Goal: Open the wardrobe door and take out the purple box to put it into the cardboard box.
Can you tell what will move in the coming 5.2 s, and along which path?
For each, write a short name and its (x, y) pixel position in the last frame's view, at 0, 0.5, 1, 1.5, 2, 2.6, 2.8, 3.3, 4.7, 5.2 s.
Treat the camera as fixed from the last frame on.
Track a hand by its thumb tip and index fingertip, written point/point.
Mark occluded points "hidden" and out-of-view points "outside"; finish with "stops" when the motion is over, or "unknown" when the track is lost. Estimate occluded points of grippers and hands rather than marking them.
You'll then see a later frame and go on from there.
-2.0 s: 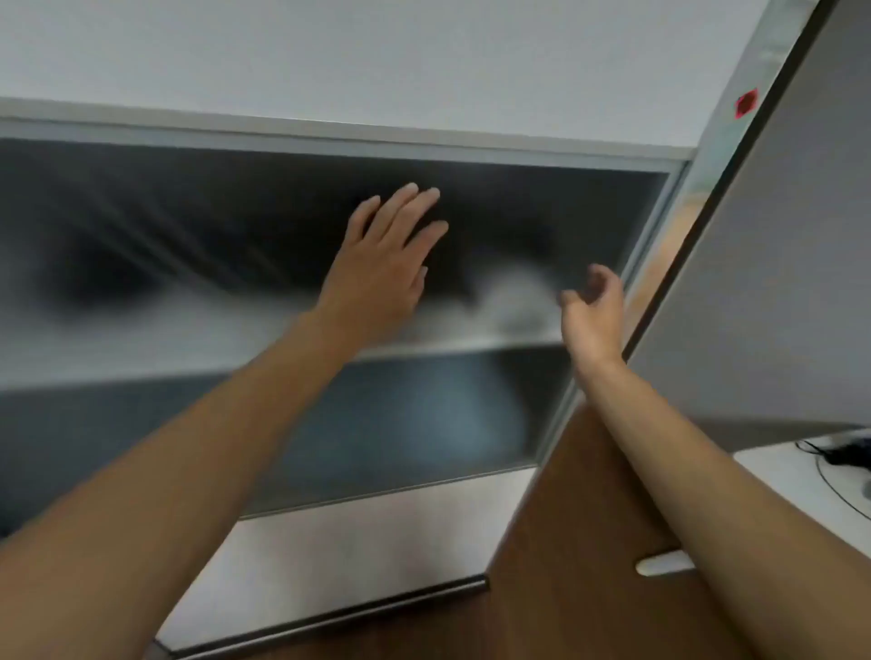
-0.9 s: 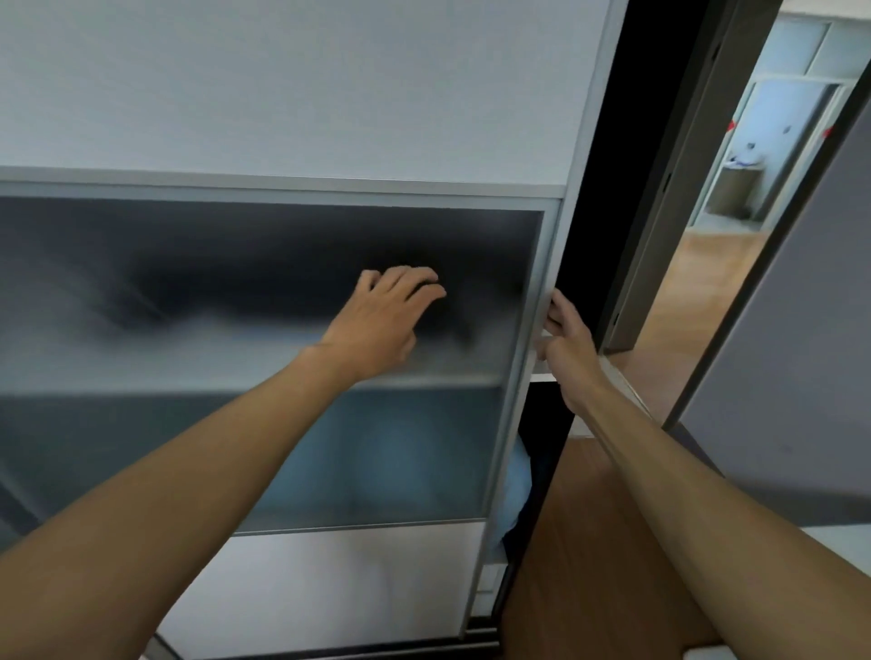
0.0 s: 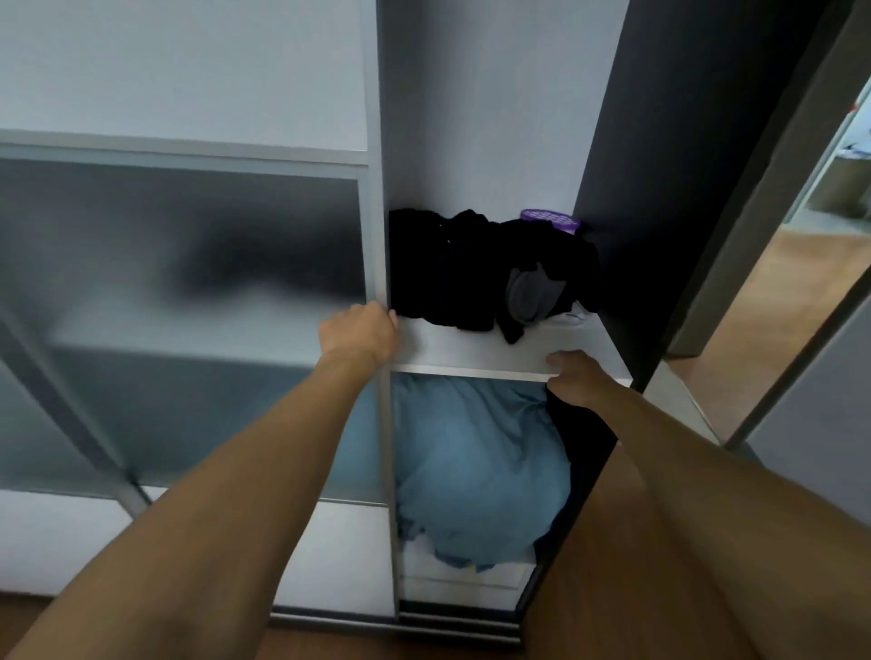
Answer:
sliding wardrobe door with frosted glass: (204, 327) (183, 338) (202, 363) stops
purple-lidded dehumidifier box: (550, 222) (550, 222) (550, 222) (550, 222) (550, 222) (544, 227) (550, 209) (550, 182) (277, 455) outside
left hand: (390, 309)/(374, 321) (336, 355)/(302, 345) (420, 361)/(427, 360) (511, 224)/(515, 215) (535, 239)/(528, 246) (537, 220)/(532, 217) (539, 201)/(537, 193) (530, 148)/(540, 149) (221, 454)/(235, 453) unknown
right hand: (552, 384)/(548, 361) (548, 396)/(547, 363) (554, 378)/(556, 373) (572, 279)/(560, 285) (562, 223)/(564, 220) (552, 230)/(552, 230) (558, 211)/(573, 205) (597, 162)/(558, 169) (303, 390)/(284, 415) outside

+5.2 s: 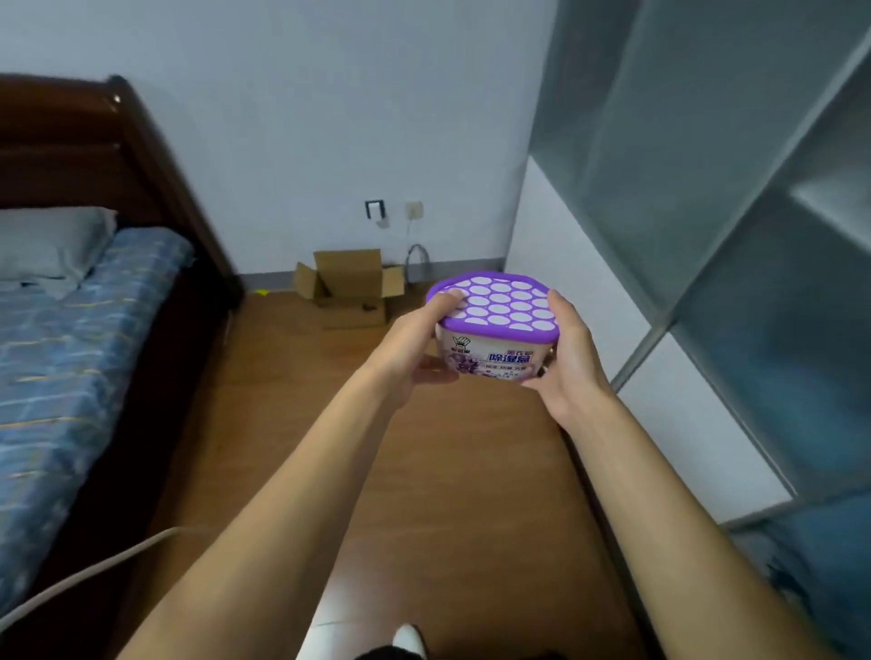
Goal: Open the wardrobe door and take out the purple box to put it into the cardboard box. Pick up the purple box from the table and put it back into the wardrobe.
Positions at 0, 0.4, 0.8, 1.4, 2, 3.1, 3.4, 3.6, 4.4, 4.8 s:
purple-lidded dehumidifier box: (495, 327) (357, 280) (336, 203) (302, 148) (319, 179) (351, 300) (350, 298) (340, 278) (340, 278) hidden
left hand: (465, 295)/(468, 316) (333, 264)/(344, 283) (317, 196)/(320, 214) (290, 149)/(292, 159) (309, 178)/(311, 188) (344, 295)/(344, 304) (344, 295)/(344, 302) (334, 272)/(334, 278) (249, 204)/(249, 202) (293, 292)/(287, 297)
right hand: (544, 294)/(516, 306) (393, 255)/(388, 275) (363, 192)/(363, 213) (325, 147)/(326, 160) (336, 179)/(337, 188) (358, 295)/(363, 302) (359, 293)/(361, 299) (352, 276)/(351, 281) (256, 188)/(250, 190) (254, 250)/(255, 256)

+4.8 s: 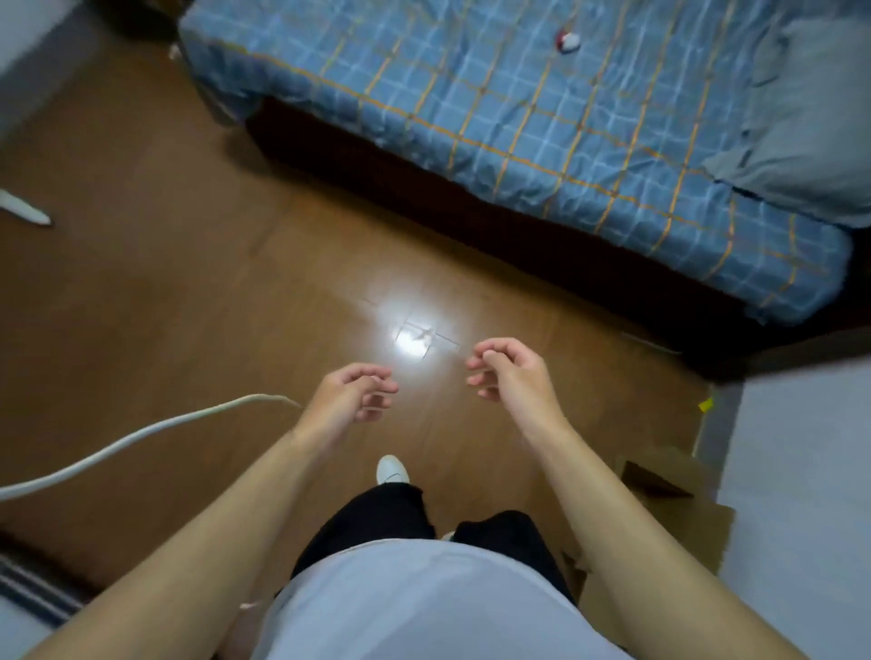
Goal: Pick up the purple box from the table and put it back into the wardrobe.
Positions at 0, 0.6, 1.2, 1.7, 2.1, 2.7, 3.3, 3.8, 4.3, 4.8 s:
left hand: (383, 391)/(390, 380) (86, 330)/(93, 313) (41, 414)/(62, 406) outside outside outside outside outside outside outside
right hand: (491, 357)/(474, 354) (359, 346)/(358, 359) (10, 207)/outside outside outside outside outside outside outside outside

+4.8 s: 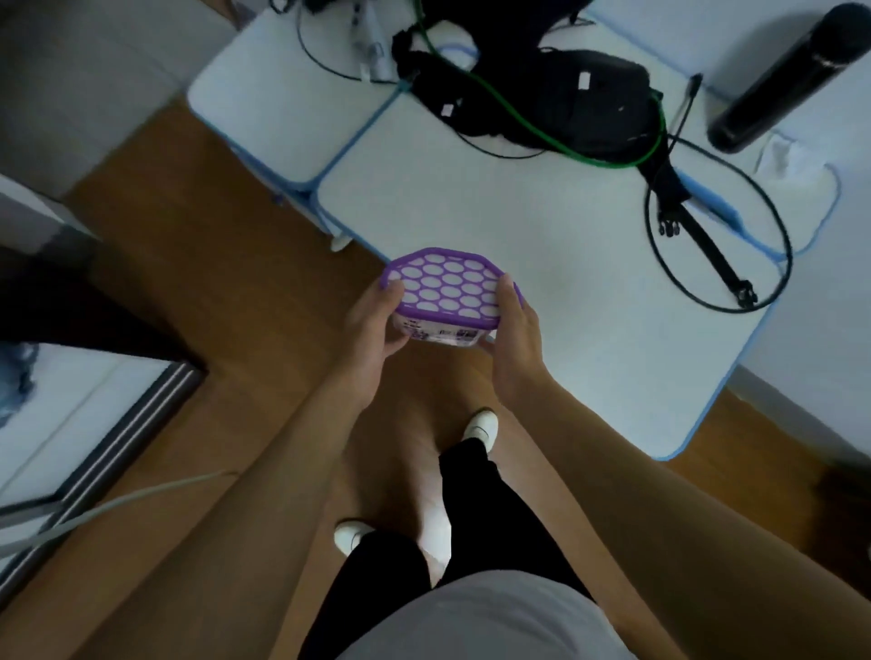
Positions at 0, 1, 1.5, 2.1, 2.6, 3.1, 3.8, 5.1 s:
purple-lidded dehumidifier box: (446, 297) outside hidden hidden hidden hidden hidden outside

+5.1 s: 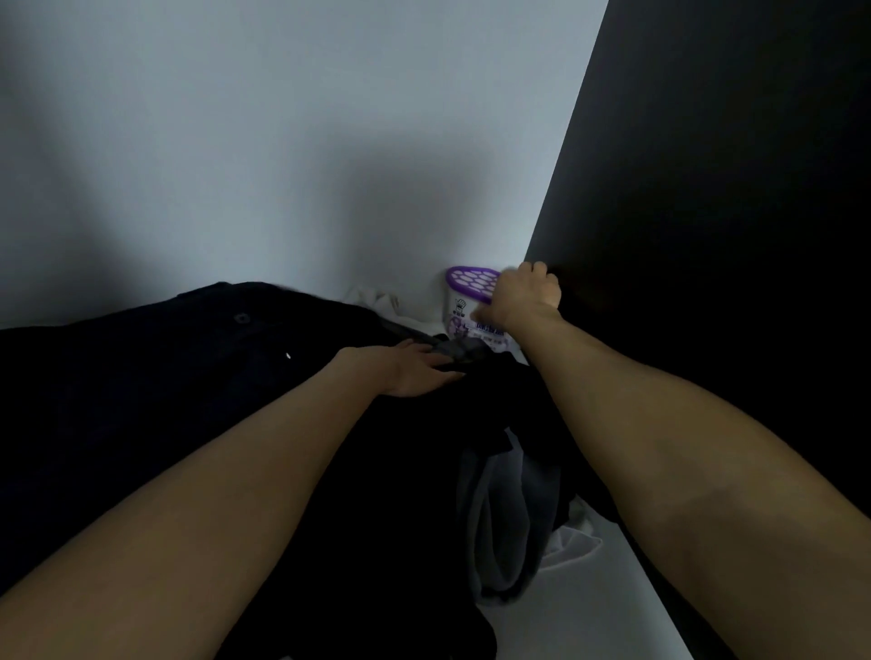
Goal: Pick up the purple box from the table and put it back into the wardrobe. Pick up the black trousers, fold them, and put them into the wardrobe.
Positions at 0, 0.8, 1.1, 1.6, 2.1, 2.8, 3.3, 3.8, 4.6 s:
black trousers: (143, 401) (143, 401) (143, 401) (143, 401) (143, 401) (143, 401) (143, 401) (29, 478) (37, 485)
left hand: (450, 372)/(443, 359) (359, 396)/(355, 380) (137, 563)/(114, 582) outside outside unknown
right hand: (472, 313)/(512, 277) (460, 281)/(457, 264) (347, 346)/(346, 312) outside outside outside outside outside outside

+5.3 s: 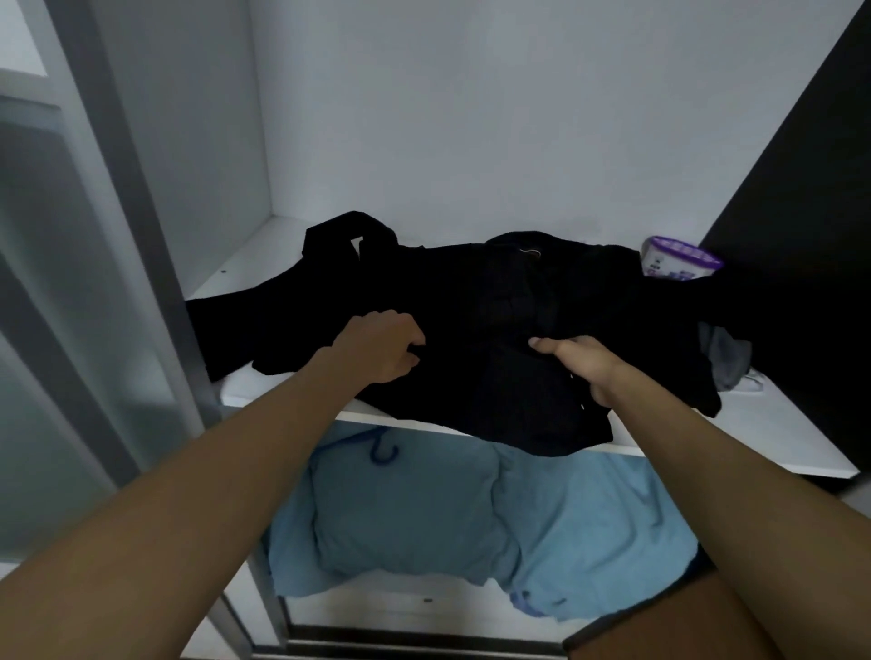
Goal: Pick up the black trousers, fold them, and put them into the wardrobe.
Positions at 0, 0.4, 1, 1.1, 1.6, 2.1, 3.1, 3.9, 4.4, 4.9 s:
black trousers: (463, 361) (504, 442) outside outside hidden hidden hidden hidden hidden hidden
left hand: (418, 356)/(425, 348) (411, 410)/(430, 406) (529, 619)/(534, 552) outside/(585, 549) outside outside outside unknown
right hand: (525, 342)/(536, 355) (521, 403)/(535, 402) (650, 642)/(647, 632) outside outside unknown

